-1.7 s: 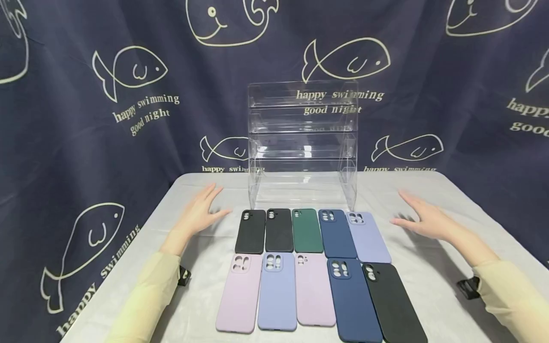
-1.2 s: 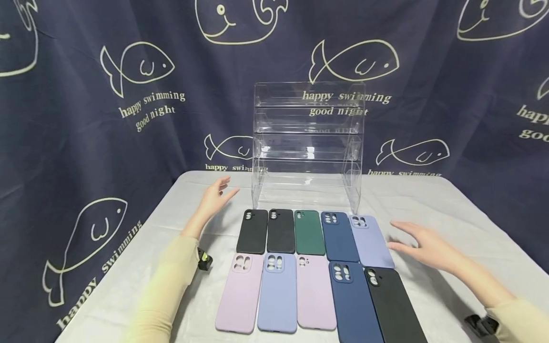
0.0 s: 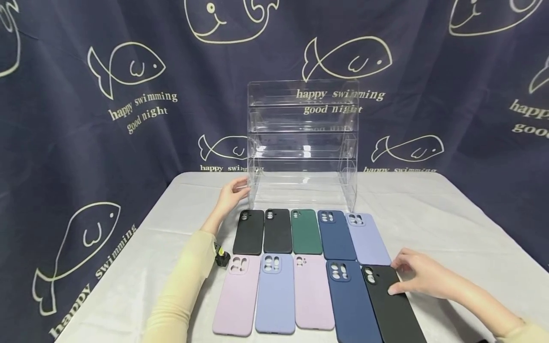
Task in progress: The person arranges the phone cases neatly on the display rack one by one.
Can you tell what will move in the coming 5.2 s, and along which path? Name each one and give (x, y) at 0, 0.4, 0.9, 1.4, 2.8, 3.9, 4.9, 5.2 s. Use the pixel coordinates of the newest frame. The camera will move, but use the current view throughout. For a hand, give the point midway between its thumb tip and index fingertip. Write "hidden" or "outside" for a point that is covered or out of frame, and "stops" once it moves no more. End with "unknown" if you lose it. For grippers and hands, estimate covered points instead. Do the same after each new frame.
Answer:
black phone case: (392, 303) (394, 308) (400, 302) (394, 256) (371, 118) (355, 75) (335, 58) (325, 69)
right hand: (397, 282) (399, 291) (402, 274) (399, 227) (396, 94) (378, 52) (358, 38) (345, 49)

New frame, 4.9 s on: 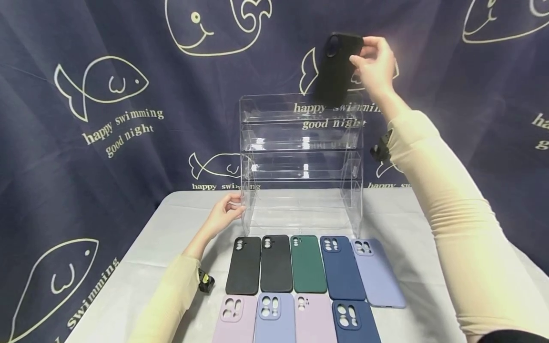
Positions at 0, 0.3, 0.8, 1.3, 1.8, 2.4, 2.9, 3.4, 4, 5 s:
black phone case: (336, 71) (325, 83) (325, 74) (321, 75) (316, 87) stops
right hand: (361, 48) (346, 60) (351, 55) (343, 57) (335, 78) (337, 82) (340, 88) (339, 97) (354, 118) (359, 198)

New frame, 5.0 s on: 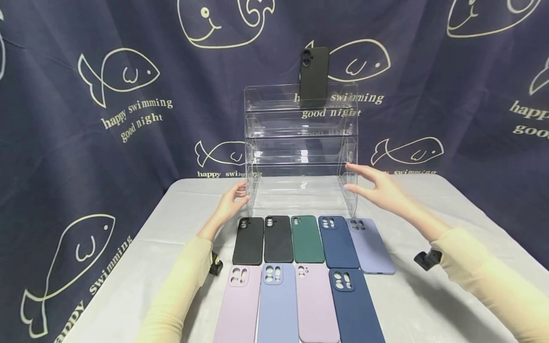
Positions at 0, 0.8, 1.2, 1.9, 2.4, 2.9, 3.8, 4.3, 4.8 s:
dark blue phone case: (357, 310) (357, 310) (357, 310) (358, 313) (358, 314) (359, 301) (362, 260) (360, 219) (354, 176)
left hand: (252, 190) (253, 189) (252, 189) (252, 190) (252, 190) (252, 190) (253, 191) (252, 176) (253, 174)
right hand: (353, 177) (352, 241) (355, 266) (362, 282) (370, 295) (368, 272) (372, 226) (374, 186) (372, 144)

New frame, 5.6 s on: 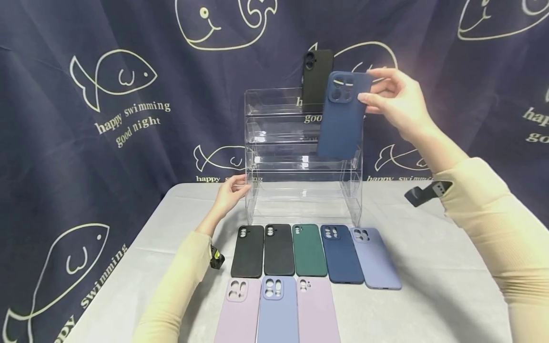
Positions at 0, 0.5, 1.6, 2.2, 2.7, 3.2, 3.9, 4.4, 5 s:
dark blue phone case: (344, 115) (325, 87) (296, 67) (283, 77) (286, 80) stops
right hand: (370, 86) (350, 58) (315, 43) (302, 51) (303, 64) (309, 68) (323, 77) (338, 95) (350, 133)

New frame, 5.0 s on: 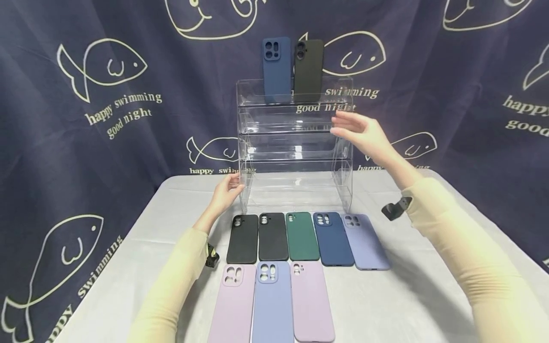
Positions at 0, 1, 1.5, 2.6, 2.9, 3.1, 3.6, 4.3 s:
small lilac-pink phone case: (311, 301) (311, 301) (311, 301) (311, 301) (312, 297) (312, 298) (311, 295) (311, 257)
right hand: (340, 121) (329, 199) (315, 245) (319, 278) (323, 283) (325, 285) (325, 273) (326, 231)

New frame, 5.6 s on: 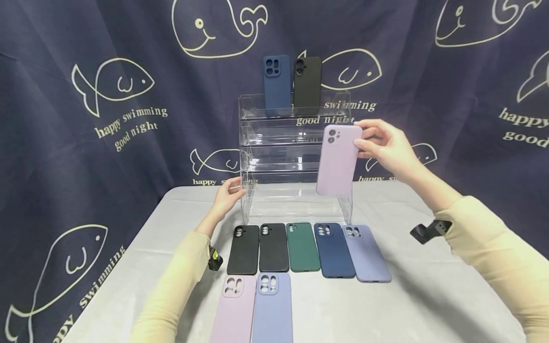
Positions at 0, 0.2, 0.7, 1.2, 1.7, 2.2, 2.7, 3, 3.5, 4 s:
small lilac-pink phone case: (339, 160) (339, 142) (330, 113) (322, 104) (318, 101) (313, 114) stops
left hand: (248, 184) (248, 184) (248, 185) (247, 185) (247, 185) (248, 186) (248, 195) stops
right hand: (359, 134) (361, 116) (352, 89) (343, 81) (337, 80) (332, 93) (333, 104) (332, 105) (331, 111) (320, 132)

